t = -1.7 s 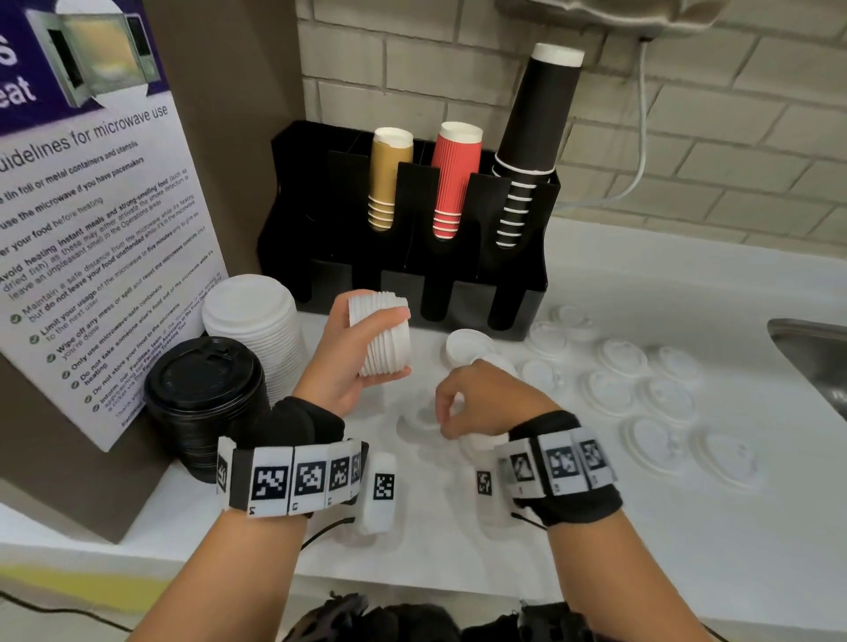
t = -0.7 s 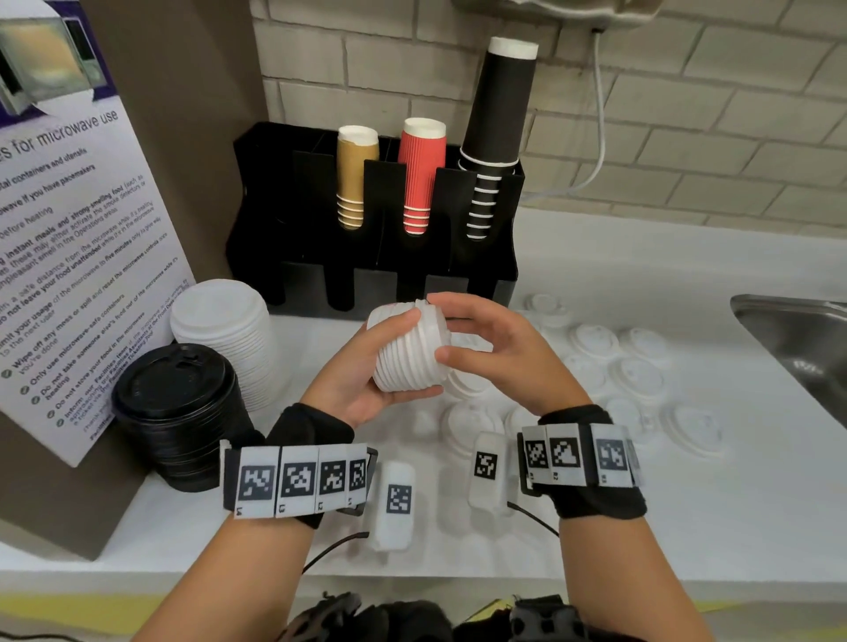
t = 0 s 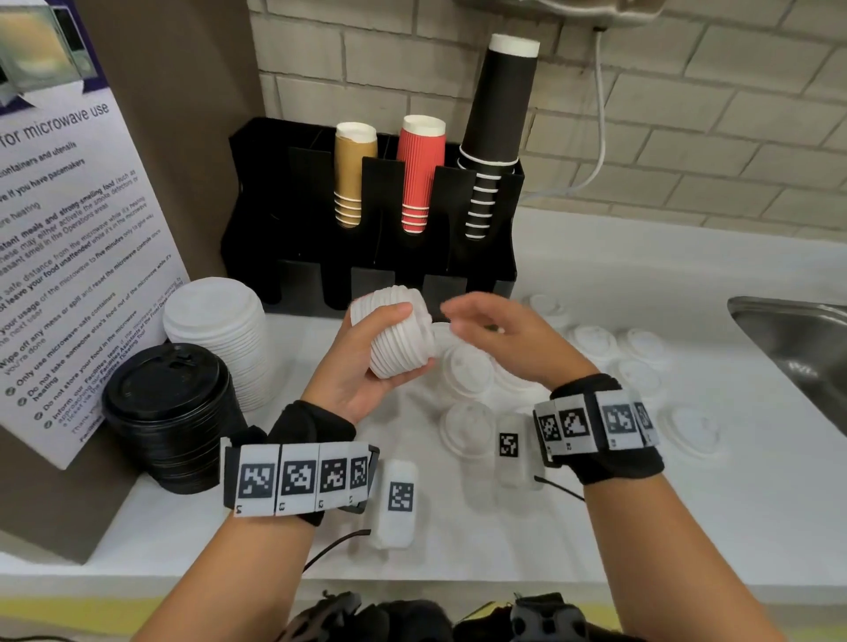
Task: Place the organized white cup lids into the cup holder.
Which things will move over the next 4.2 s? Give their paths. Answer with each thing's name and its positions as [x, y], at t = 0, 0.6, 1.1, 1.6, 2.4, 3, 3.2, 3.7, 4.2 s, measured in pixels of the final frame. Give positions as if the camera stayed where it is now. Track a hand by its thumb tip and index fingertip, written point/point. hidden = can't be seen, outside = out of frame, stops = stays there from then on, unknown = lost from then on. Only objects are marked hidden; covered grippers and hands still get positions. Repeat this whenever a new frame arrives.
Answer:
stack of small white lids: [394, 331] [387, 333] [410, 335] [412, 341] [386, 330] [380, 327] [389, 324] [395, 331] [420, 345]
white cup lid: [468, 429] [456, 409] [450, 329] [444, 336] hidden hidden hidden hidden hidden
white cup lid: [467, 369] [467, 369] [467, 369] [467, 369] [464, 371] [434, 307] [418, 318] [418, 324] [428, 340]
left hand: [409, 309]/[397, 294] [400, 314]/[391, 297] [425, 315]/[411, 298] [427, 316]/[423, 302] [399, 315]/[391, 292] [398, 304]/[387, 291] [401, 303]/[399, 286] [400, 304]/[412, 293] [400, 300]/[431, 305]
right hand: [447, 334]/[440, 316] [454, 418]/[444, 370] [440, 342]/[450, 294] [440, 351]/[441, 297] [458, 367]/[469, 336] [441, 322]/[440, 279] [417, 327]/[421, 283] [418, 331]/[415, 281] [410, 353]/[409, 298]

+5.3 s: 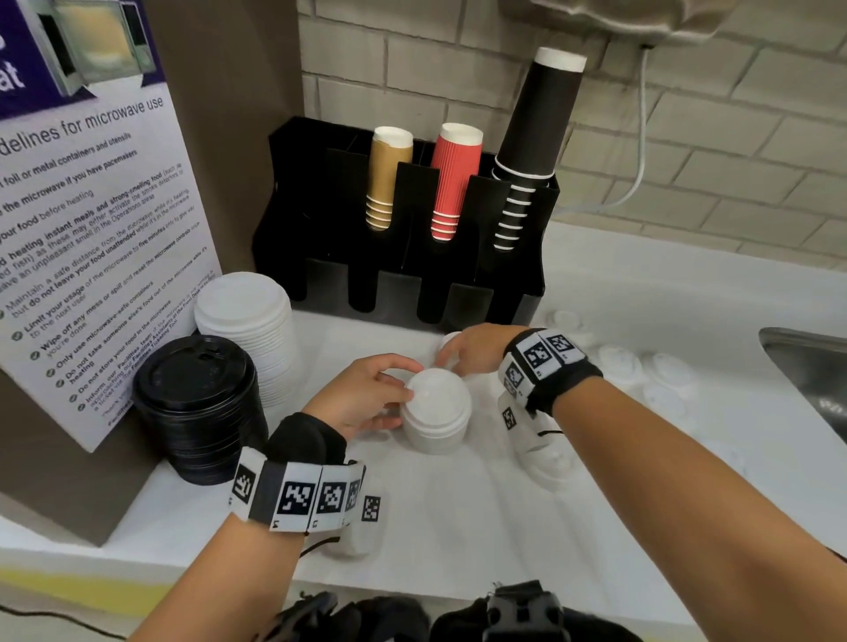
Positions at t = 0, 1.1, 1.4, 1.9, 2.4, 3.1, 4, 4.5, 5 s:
stack of small white lids: [435, 413] [438, 433] [445, 427] [449, 419] [454, 414] [457, 406] [467, 397] stops
white cup lid: [451, 347] [455, 382] [454, 384] [460, 384] [469, 375] [458, 383] stops
white cup lid: [551, 461] [551, 461] [551, 461] [551, 461] [551, 461] [551, 461] [551, 461] [547, 435] [539, 444]
left hand: [410, 395]/[424, 374] [410, 400]/[420, 375] [416, 400]/[427, 374] [417, 392]/[428, 368] [428, 392]/[437, 363] [420, 386]/[431, 365] [427, 394]/[443, 365] [434, 391]/[448, 360] [439, 398]/[450, 359]
right hand: [448, 375]/[437, 365] [458, 390]/[461, 355] [446, 395]/[450, 343] [444, 416]/[451, 350] [457, 400]/[461, 344] [445, 423]/[454, 353] [513, 391]/[523, 370] [536, 459]/[528, 407] [528, 482]/[527, 421]

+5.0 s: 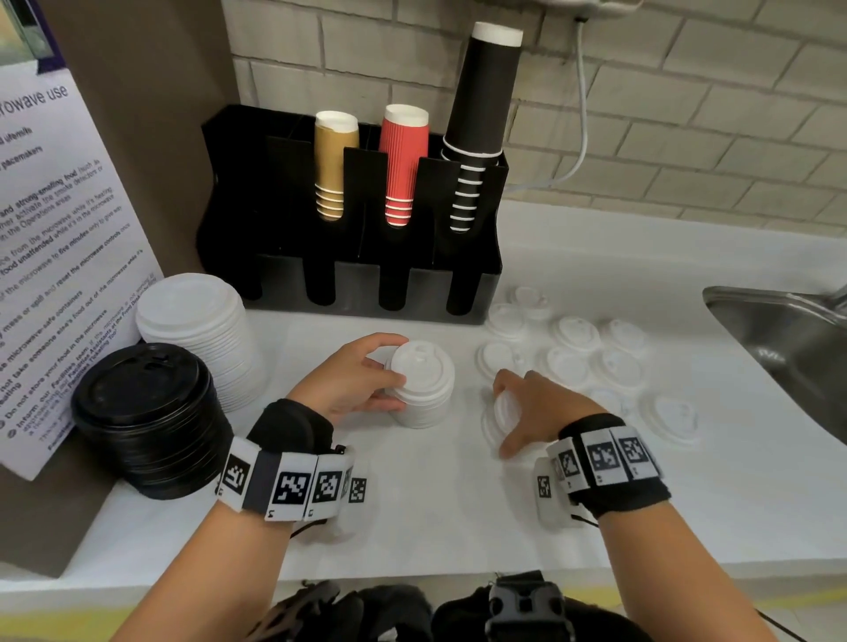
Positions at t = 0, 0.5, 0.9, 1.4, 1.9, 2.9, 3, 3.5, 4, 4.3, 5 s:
white cup lid: [504, 417] [459, 346] [437, 354] [428, 358] [428, 348] [434, 358] [434, 358] [434, 358] hidden hidden hidden
white cup lid: [500, 359] [500, 359] [500, 359] [500, 359] [500, 359] [500, 359] [500, 359] [490, 324] [451, 341] [456, 343] [462, 348]
white cup lid: [566, 365] [566, 365] [566, 365] [566, 365] [566, 365] [566, 365] [566, 365] [566, 365] [566, 365] [566, 365] [544, 342]
left hand: [405, 384]/[413, 344] [407, 382]/[407, 339] [403, 389]/[411, 343] [403, 379]/[411, 340] [413, 381]/[419, 340] [415, 375]/[420, 331] [416, 375]/[423, 330] [420, 362]/[425, 323] [426, 367]/[431, 332] [425, 367]/[435, 335] [439, 355]/[442, 324]
right hand: [499, 455]/[494, 397] [440, 370]/[446, 327] [420, 381]/[418, 336] [410, 390]/[403, 342] [413, 380]/[422, 322] [455, 342]/[459, 307] [486, 348]/[487, 319] [483, 330]/[477, 302] [438, 357]/[444, 322] [441, 360]/[442, 327] [519, 352]/[537, 333]

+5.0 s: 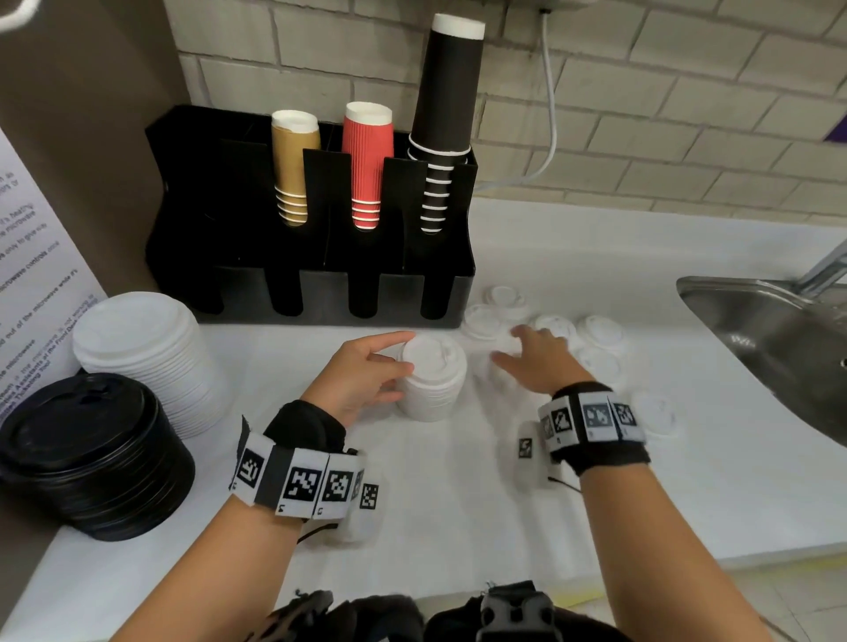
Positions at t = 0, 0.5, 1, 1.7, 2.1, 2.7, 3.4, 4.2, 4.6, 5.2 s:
white cup lid: [514, 345] [505, 333] [449, 351] [443, 360] [447, 348] hidden hidden hidden hidden hidden
white cup lid: [587, 411] [587, 411] [587, 411] [587, 411] [575, 404] [472, 328] [451, 337] [454, 338] [454, 338] hidden
white cup lid: [652, 413] [652, 413] [652, 413] [652, 413] [652, 413] [652, 413] [652, 413] [645, 407] [641, 405] [465, 332]
left hand: [411, 365]/[414, 331] [415, 366]/[419, 331] [413, 363]/[420, 334] [427, 358]/[431, 324] [422, 356]/[436, 320] [460, 364]/[441, 311] [443, 369]/[444, 327] [432, 342]/[453, 318] [453, 353]/[453, 317] [457, 366]/[451, 310]
right hand: [496, 355]/[514, 334] [492, 346]/[496, 316] [431, 357]/[432, 328] [425, 400]/[434, 335] [569, 430]/[559, 384] [458, 327]/[463, 308] [432, 357]/[434, 321] [574, 345]/[587, 327] [633, 406]/[642, 386] [452, 339]/[457, 303]

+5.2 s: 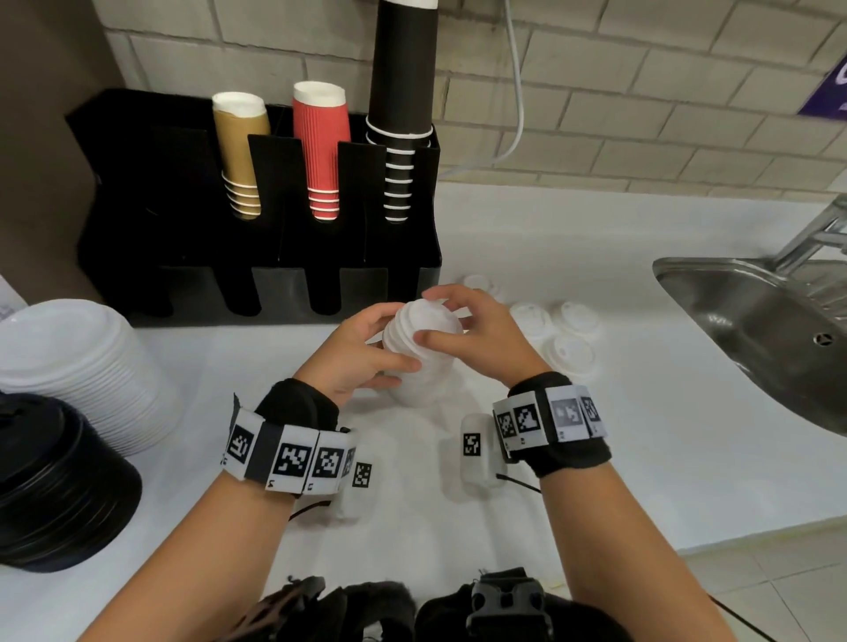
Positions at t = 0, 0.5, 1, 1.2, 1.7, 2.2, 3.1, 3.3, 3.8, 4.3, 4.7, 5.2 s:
white cup lid: [570, 355] [570, 355] [570, 355] [565, 352] [554, 344] [426, 316] [428, 329] [422, 326] [422, 326] hidden hidden hidden
white cup lid: [528, 320] [528, 320] [528, 320] [528, 320] [528, 320] [528, 320] [528, 320] [526, 321] [522, 322] [431, 316] [426, 320] [426, 323]
left hand: [421, 364]/[414, 305] [419, 370]/[405, 310] [412, 341]/[421, 308] [417, 347]/[419, 309] [420, 341]/[419, 306] [423, 352]/[412, 295] [406, 333]/[424, 308] [418, 338]/[422, 310] [422, 340]/[422, 311] [426, 352]/[410, 289] [426, 356]/[404, 297] [412, 341]/[413, 296]
right hand: [415, 335]/[419, 297] [403, 346]/[411, 302] [417, 357]/[422, 320] [512, 326]/[531, 317] [528, 335]/[546, 319] [414, 322]/[423, 295] [410, 355]/[420, 326] [480, 302]/[487, 297] [519, 333]/[535, 319] [429, 325]/[432, 296] [411, 339]/[413, 302] [413, 350]/[415, 309]

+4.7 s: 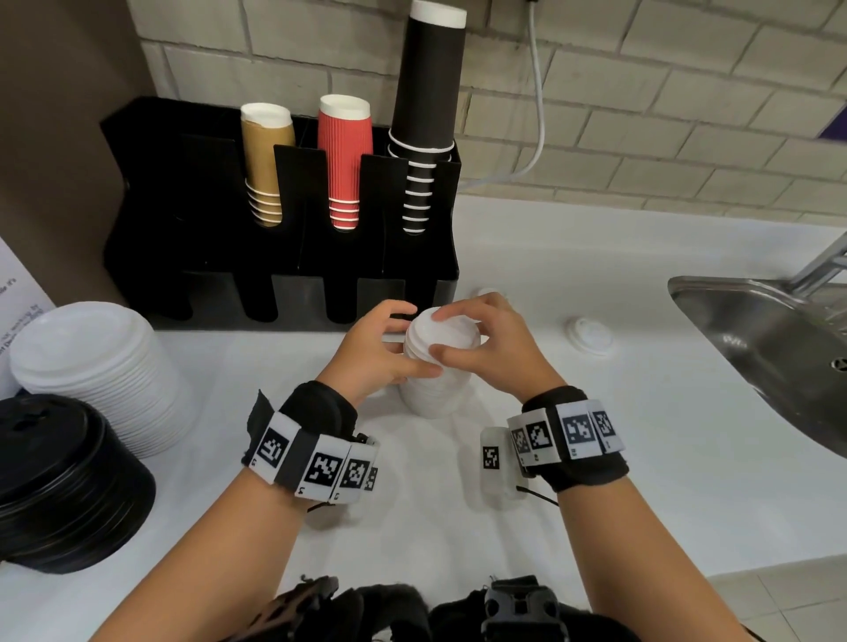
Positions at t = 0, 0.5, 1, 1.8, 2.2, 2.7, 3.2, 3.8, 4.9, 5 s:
white cup lid: hidden hidden [479, 325] [478, 332] [477, 299] [445, 332] [442, 333] [443, 330] hidden hidden
white cup lid: [589, 335] [589, 335] [589, 335] [589, 335] [589, 335] [589, 335] [589, 335] [584, 338] [444, 326] [444, 325]
left hand: [442, 370]/[421, 309] [428, 354]/[430, 309] [427, 346]/[441, 318] [440, 363]/[433, 321] [442, 364]/[430, 318] [448, 363]/[412, 302] [426, 343]/[440, 325] [435, 340]/[441, 323] [448, 358]/[412, 282] [448, 358]/[415, 285]
right hand: [428, 352]/[432, 315] [430, 363]/[433, 322] [466, 344]/[469, 326] [458, 362]/[452, 325] [474, 305]/[472, 280] [438, 346]/[431, 305] [432, 354]/[436, 312] [572, 341]/[574, 322] [437, 343]/[425, 299] [436, 346]/[423, 300]

